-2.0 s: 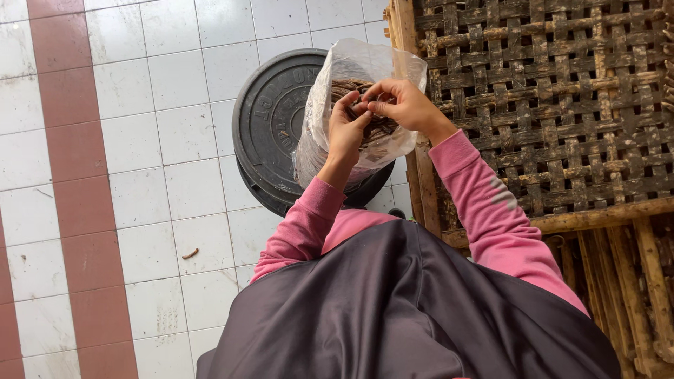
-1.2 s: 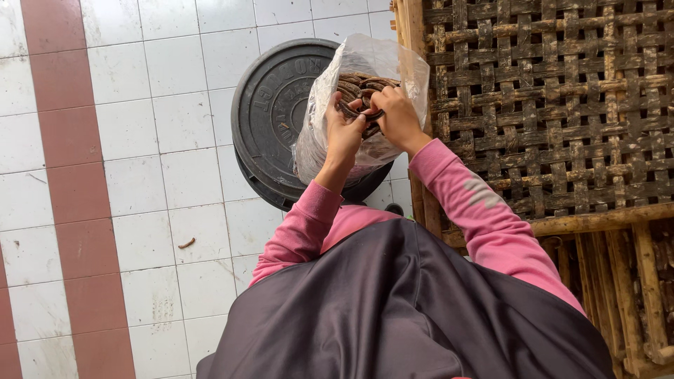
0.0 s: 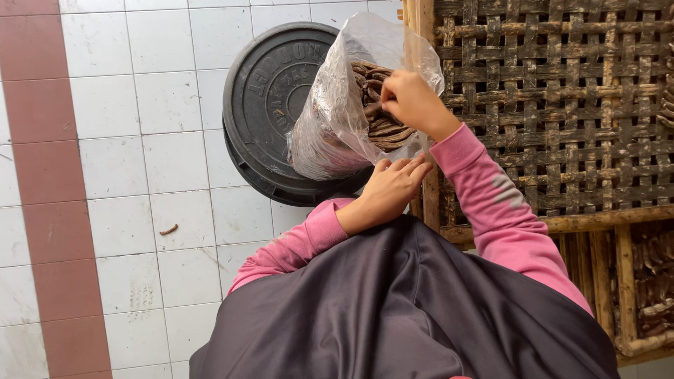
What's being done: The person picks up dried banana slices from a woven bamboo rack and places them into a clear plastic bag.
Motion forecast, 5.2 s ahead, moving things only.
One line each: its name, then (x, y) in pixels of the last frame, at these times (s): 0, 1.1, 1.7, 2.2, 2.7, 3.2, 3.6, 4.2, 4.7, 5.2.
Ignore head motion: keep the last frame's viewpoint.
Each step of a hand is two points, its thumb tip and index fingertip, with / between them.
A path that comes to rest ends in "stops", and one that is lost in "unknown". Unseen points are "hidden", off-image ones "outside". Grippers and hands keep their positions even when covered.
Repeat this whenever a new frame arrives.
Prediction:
clear plastic bag: (360, 103) (366, 93) (345, 107) stops
bunch of dried banana slices: hidden outside outside outside outside (628, 117) (471, 120) (363, 101) (354, 95) (332, 120)
left hand: (414, 192)/(427, 165) (453, 135)/(471, 115) (637, 121)/(653, 112) (641, 120)/(659, 97) (648, 92)/(658, 83) (576, 88)/(579, 106) (452, 101)/(461, 89) (376, 91)/(372, 76) (365, 84)/(357, 76) (345, 117)/(323, 107)
right hand: (385, 105)/(387, 100) (540, 80)/(538, 79) (651, 113)/(655, 111) outside outside (670, 105)/(669, 105) (454, 152)/(453, 149) (395, 103)/(388, 91) (374, 101)/(375, 95) (371, 104)/(370, 96)

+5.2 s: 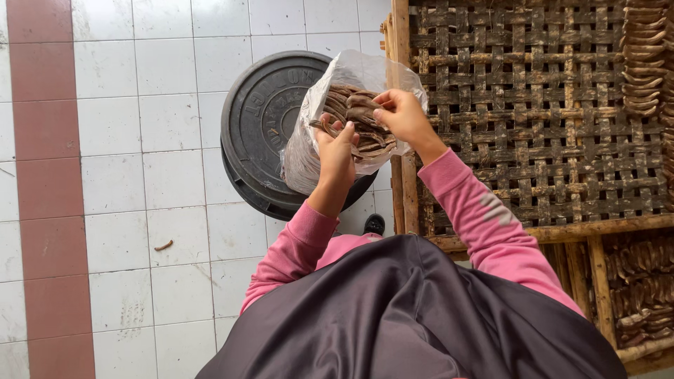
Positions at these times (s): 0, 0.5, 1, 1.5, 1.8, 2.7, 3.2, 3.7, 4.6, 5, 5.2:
clear plastic bag: (348, 120) (348, 120) (348, 120) (348, 120) (348, 120) (348, 120) (345, 115) (345, 114) (347, 120) (359, 109) (364, 115)
bunch of dried banana slices: (337, 124) (339, 122) (344, 115) (358, 104) (369, 95) (373, 96) (365, 126) (355, 126) hidden hidden hidden
left hand: (349, 123)/(327, 112) (348, 123)/(339, 107) (344, 116)/(344, 101) (346, 90)/(358, 75) (359, 86)/(367, 71) (379, 104)/(341, 78) (360, 178)/(363, 175) (360, 183)/(367, 175) (365, 186)/(370, 182) (367, 122)/(340, 91) (339, 98)/(310, 70)
right hand: (375, 110)/(374, 102) (379, 131)/(382, 121) (373, 120)/(379, 118) (367, 103)/(361, 101) (376, 91)/(366, 88) (372, 102)/(367, 95) (369, 139)/(377, 125) (357, 109)/(359, 111) (371, 154)/(375, 147) (413, 89)/(436, 92) (416, 108)/(426, 124)

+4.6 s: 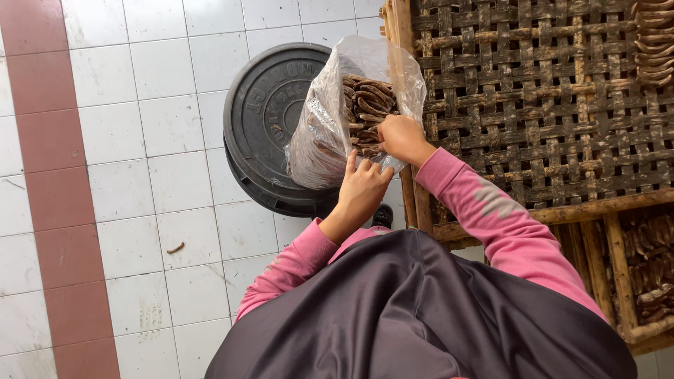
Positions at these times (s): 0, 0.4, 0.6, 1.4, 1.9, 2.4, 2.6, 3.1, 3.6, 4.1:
clear plastic bag: (356, 114) (368, 102) (374, 108) (357, 124) (367, 105) (377, 96) (407, 106) stops
bunch of dried banana slices: (655, 76) (655, 76) (655, 76) (655, 76) (655, 76) (655, 76) (655, 76) (655, 76) (667, 98) (653, 96)
left hand: (378, 180)/(383, 176) (379, 115)/(350, 85) (347, 92)/(316, 65) (384, 119)/(390, 97) (377, 106)/(370, 83) (395, 86)/(380, 61) (404, 81)/(395, 62) (610, 46)/(621, 34) (666, 74)/outside (655, 70)/(652, 69)
right hand: (381, 147)/(385, 140) (423, 78)/(446, 79) (425, 97)/(436, 113) (411, 131)/(406, 136) (414, 119)/(417, 131) (533, 123)/(530, 126) (671, 108)/outside (658, 88)/(673, 83) outside outside

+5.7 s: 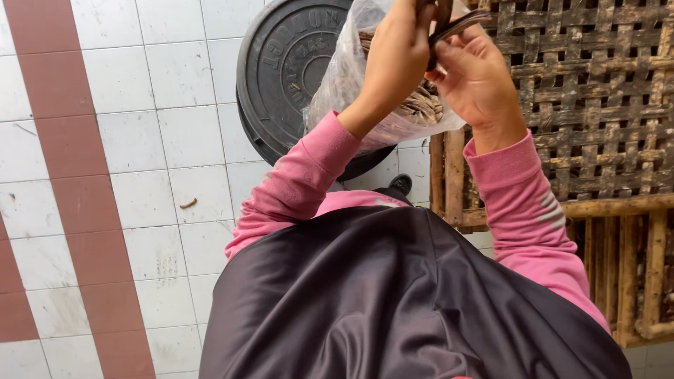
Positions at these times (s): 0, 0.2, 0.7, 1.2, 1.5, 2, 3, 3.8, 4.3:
clear plastic bag: (374, 84) (374, 84) (403, 82) (395, 79) (390, 84) (393, 85) (402, 85) stops
bunch of dried banana slices: (447, 25) (448, 29) hidden hidden hidden hidden (425, 24) (400, 39) (413, 21)
left hand: (427, 12)/(424, 2) (417, 18)/(417, 10) (375, 18)/(374, 27) (375, 22)/(377, 26) (375, 35)/(372, 42) unknown
right hand: (444, 41)/(441, 27) (457, 34)/(454, 26) (392, 104)/(386, 86) (370, 104)/(358, 97) (380, 70)/(366, 67) (372, 105)/(369, 77) (453, 3)/outside (361, 105)/(367, 98) (442, 6)/outside

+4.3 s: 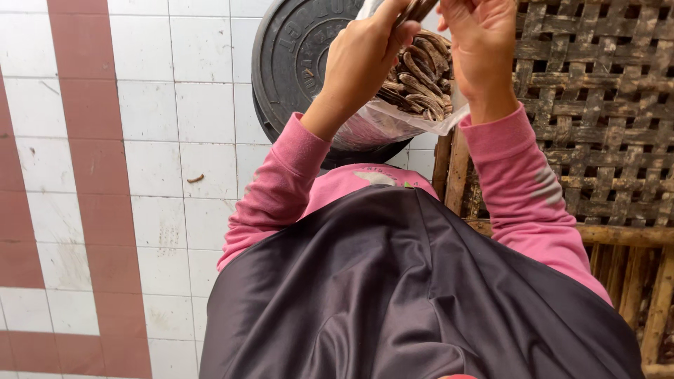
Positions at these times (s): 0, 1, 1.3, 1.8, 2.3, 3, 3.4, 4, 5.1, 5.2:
clear plastic bag: (398, 82) (398, 82) (403, 77) (402, 76) (401, 71) (428, 22) stops
bunch of dried banana slices: (415, 13) (412, 27) (391, 65) (369, 59) hidden hidden hidden hidden hidden hidden
left hand: (405, 21)/(401, 5) (396, 49)/outside (347, 51)/(338, 18) (347, 43)/(344, 13) (357, 43)/(354, 15) (443, 17)/outside (574, 140)/(596, 117) (669, 68)/outside outside outside
right hand: outside (432, 20)/(428, 16) (402, 59)/(397, 57) (383, 71)/(370, 64) (368, 83)/(373, 79) (466, 52)/(465, 44) (660, 81)/(663, 78) outside outside outside

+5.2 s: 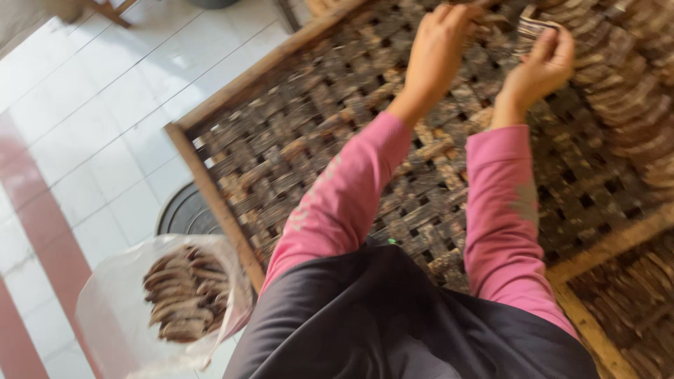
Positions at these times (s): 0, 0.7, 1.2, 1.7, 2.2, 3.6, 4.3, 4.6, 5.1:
bunch of dried banana slices: (535, 32) (275, 163) (190, 355) outside outside outside outside outside (165, 378)
left hand: (462, 33)/(477, 10) (255, 267)/(264, 268) (188, 349)/(192, 324) outside outside outside outside outside outside
right hand: (550, 32)/(548, 29) (302, 150)/(299, 151) outside (209, 314)/(203, 308) (231, 311)/(227, 306) (158, 365)/(162, 347) (221, 301)/(216, 296) (179, 343)/(178, 333) (179, 374)/(160, 360)

